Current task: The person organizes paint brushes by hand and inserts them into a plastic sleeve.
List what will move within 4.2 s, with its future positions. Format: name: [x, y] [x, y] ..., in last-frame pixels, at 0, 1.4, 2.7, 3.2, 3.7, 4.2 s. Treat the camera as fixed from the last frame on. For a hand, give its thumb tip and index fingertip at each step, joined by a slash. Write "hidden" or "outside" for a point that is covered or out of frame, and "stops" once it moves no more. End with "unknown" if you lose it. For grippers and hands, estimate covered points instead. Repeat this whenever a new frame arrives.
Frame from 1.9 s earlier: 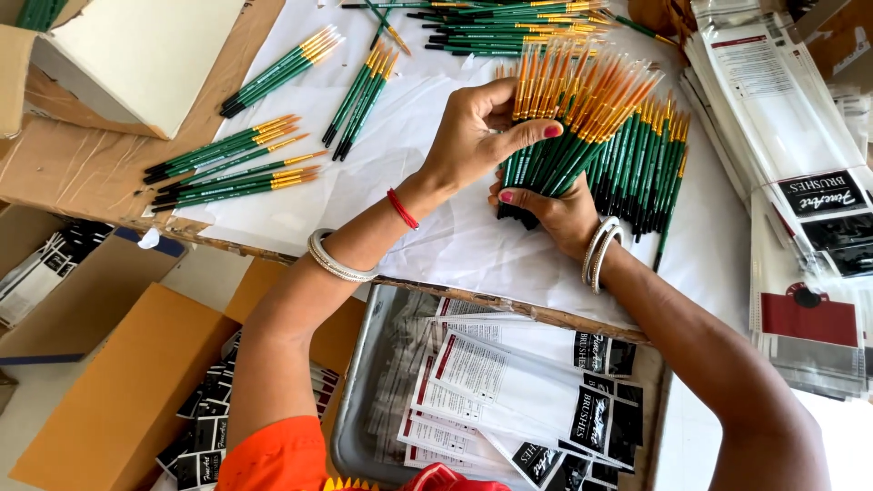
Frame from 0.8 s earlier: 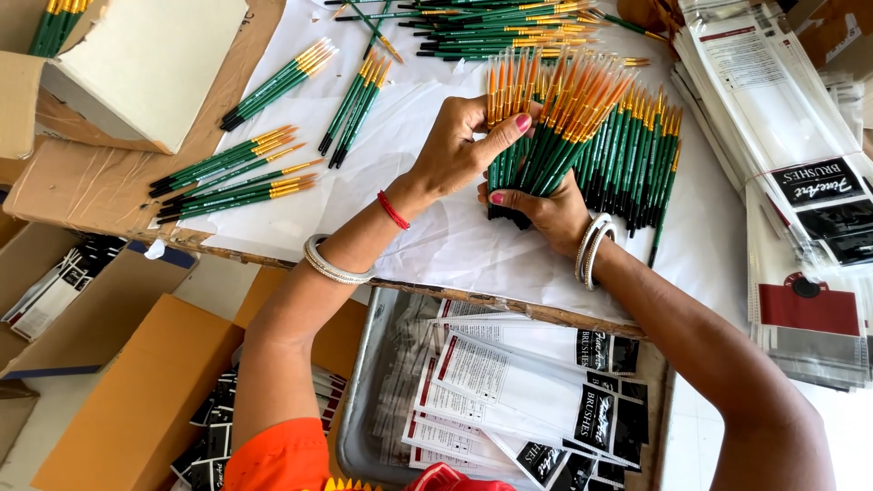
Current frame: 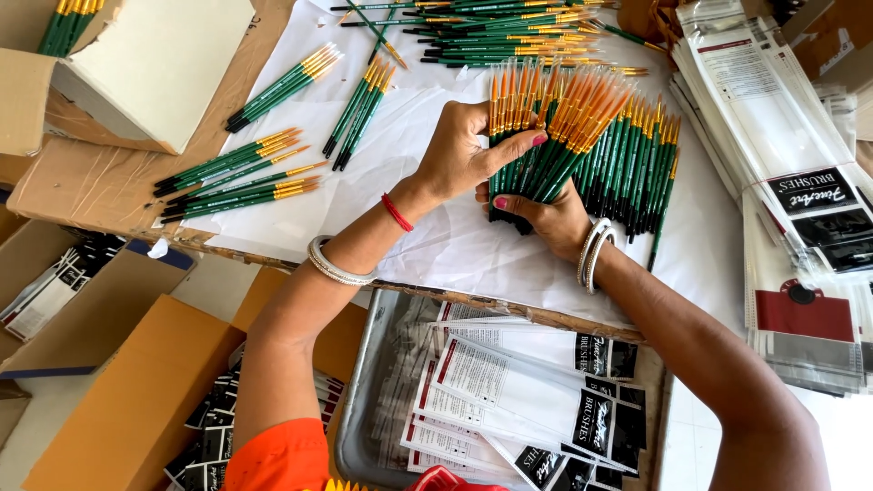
small bunch of green paint brushes: hidden hidden hidden [467, 92] [479, 92] [487, 94]
left hand: [538, 140]/[538, 128] [510, 111]/[516, 139] [524, 135]/[527, 134] [496, 92]/[484, 115] [506, 101]/[485, 132] [508, 106]/[493, 133]
right hand: [495, 203]/[490, 180] [494, 199]/[489, 176] [495, 198]/[499, 179] [502, 182]/[494, 180] [505, 183]/[502, 191] [509, 182]/[508, 178]

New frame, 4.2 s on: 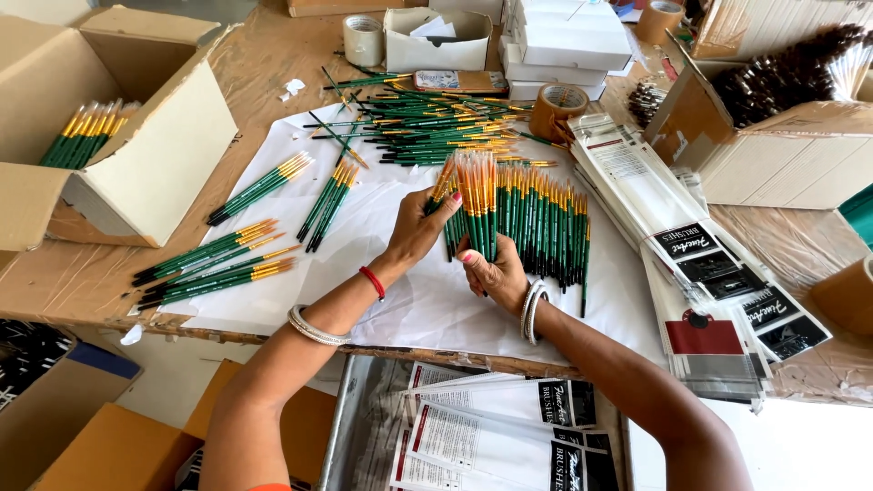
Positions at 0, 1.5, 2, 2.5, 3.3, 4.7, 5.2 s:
large bunch of green paint brushes: [480, 215] [597, 285] [600, 289] [561, 278] [559, 271] stops
small bunch of green paint brushes: [441, 187] [355, 271] [331, 288] [321, 289] [324, 280] stops
left hand: [457, 197]/[446, 217] [396, 272]/[361, 263] [378, 287]/[336, 266] [371, 276]/[349, 258] [517, 257]/[535, 272] [534, 298]/[536, 280] [537, 301]/[541, 284]
right hand: [462, 253]/[461, 252] [539, 310]/[537, 303] [541, 312]/[537, 304] [511, 311]/[508, 299] [508, 312]/[509, 280] stops

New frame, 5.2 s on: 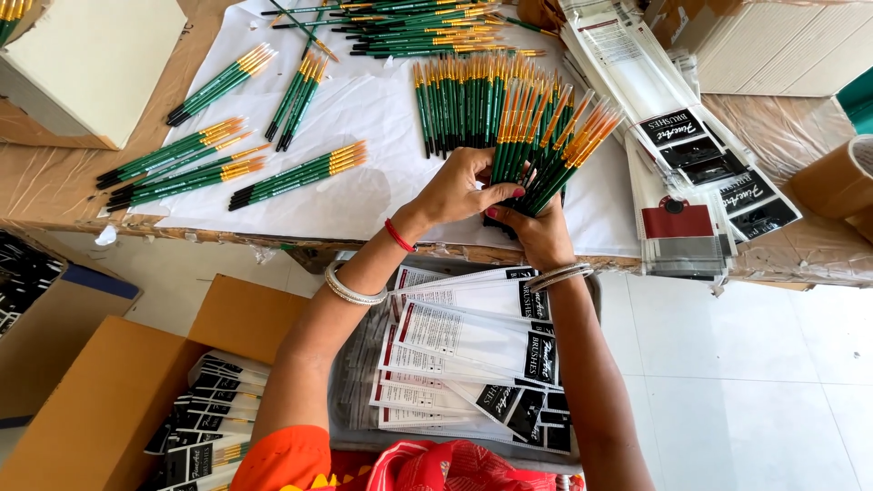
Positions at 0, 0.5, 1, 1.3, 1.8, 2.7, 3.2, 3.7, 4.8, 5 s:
large bunch of green paint brushes: [543, 154] [536, 156] [537, 159] [539, 160] [534, 173] [543, 177] [544, 173] [535, 162] [534, 168] [534, 170]
left hand: [522, 192]/[526, 174] [484, 141]/[494, 165] [501, 156]/[502, 174] [516, 173]/[516, 166] [506, 85]/[509, 77] [484, 174]/[492, 162] [495, 9]/[511, 15] [530, 149]/[537, 137] [526, 151]/[538, 145] [526, 152]/[538, 145]
right hand: [488, 211]/[493, 178] [487, 211]/[491, 185] [488, 212]/[496, 181] [486, 212]/[492, 185] [485, 217]/[484, 198] [490, 217]/[487, 200] [492, 211]/[486, 199] [482, 205]/[482, 189] [486, 211]/[489, 195] [488, 214]/[492, 197]

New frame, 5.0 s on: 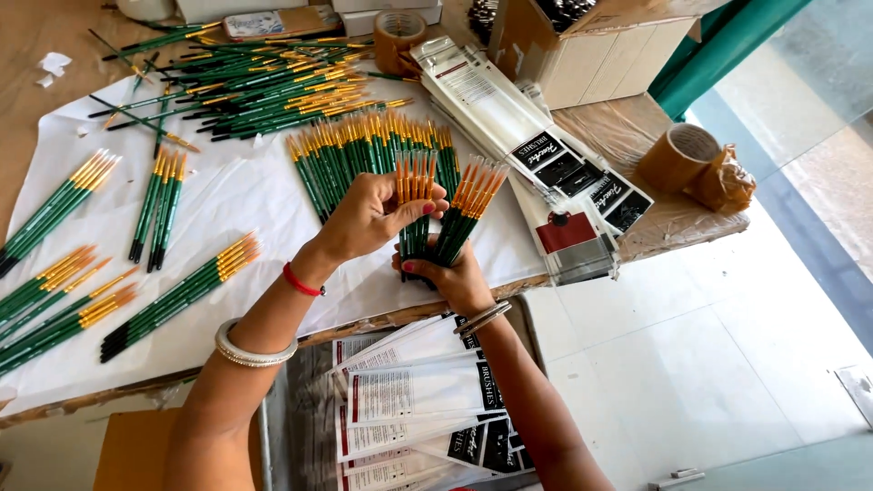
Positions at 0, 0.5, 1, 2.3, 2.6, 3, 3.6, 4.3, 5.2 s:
large bunch of green paint brushes: [439, 218] [440, 223] [439, 222] [444, 216] [436, 216] [427, 207] [421, 206] [452, 208] [449, 214]
small bunch of green paint brushes: hidden hidden hidden hidden hidden hidden hidden [311, 183] [232, 280]
left hand: [429, 207]/[438, 197] [438, 225]/[438, 213] [437, 223]/[442, 218] [438, 220]/[436, 218] [431, 219]/[436, 215] [404, 189]/[425, 191] [414, 204]/[422, 196] [352, 200]/[358, 188] [280, 275]/[244, 255]
right hand: [406, 268]/[405, 250] [408, 268]/[405, 253] [408, 267]/[410, 236] [410, 264]/[441, 199] [404, 262]/[429, 202] [395, 259]/[393, 237] [391, 258]/[390, 239] [394, 237]/[388, 231] [407, 237]/[403, 238]

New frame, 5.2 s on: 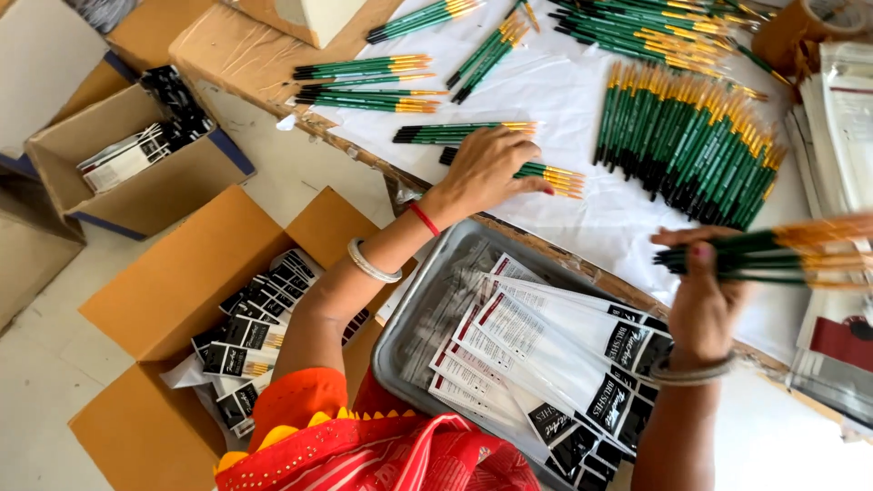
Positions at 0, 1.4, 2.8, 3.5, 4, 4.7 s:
large bunch of green paint brushes: [771, 252] [807, 228] [834, 224] [819, 222] [758, 236] [797, 213]
left hand: [550, 191]/[534, 155] [714, 198]/[718, 181] [772, 159]/[780, 162] [734, 190]/[737, 187] [637, 169]/[638, 171] [736, 230]/[745, 215]
right hand: [694, 242]/[689, 239] [626, 244]/[629, 224] [640, 244]/[634, 234] [639, 241]/[635, 222] [621, 255]/[613, 239] [628, 239]/[622, 224]

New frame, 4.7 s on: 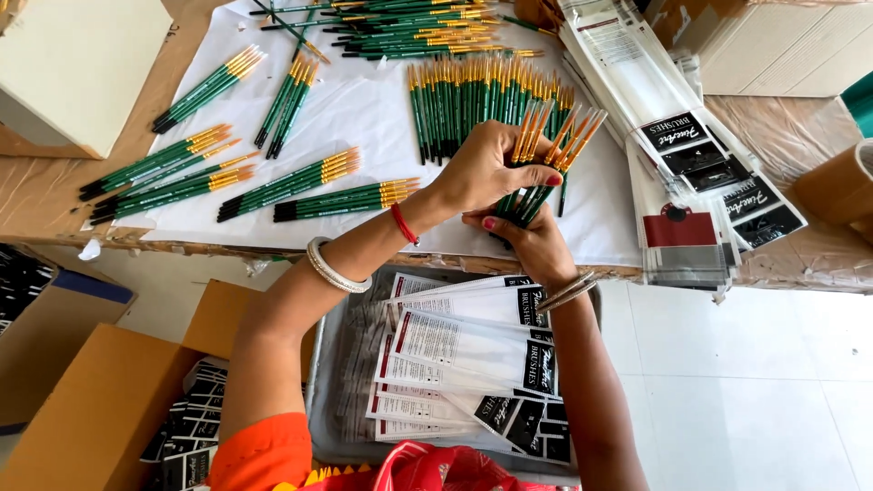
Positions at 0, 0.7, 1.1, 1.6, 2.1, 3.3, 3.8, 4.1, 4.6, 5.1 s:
large bunch of green paint brushes: [539, 170] [536, 170] [413, 190] [413, 210] [441, 206] [408, 236] stops
single green paint brush: hidden hidden [586, 175] [606, 176] [590, 108] hidden hidden hidden hidden hidden
small bunch of green paint brushes: hidden hidden hidden hidden hidden [571, 176] [520, 170] stops
left hand: [557, 179]/[560, 163] [546, 172]/[552, 169] [500, 178]/[502, 183] [470, 228]/[431, 198] [467, 237]/[440, 196] [465, 201]/[453, 173] [544, 180]/[547, 152] [540, 171]/[547, 153] [537, 164]/[553, 143] [508, 131]/[548, 138]
right hand: [487, 220]/[477, 208] [483, 217]/[479, 202] [530, 188]/[511, 186] [592, 176]/[581, 169] [580, 126]/[596, 133] [528, 210]/[518, 213] [490, 229]/[482, 224] [493, 229]/[484, 218] stops

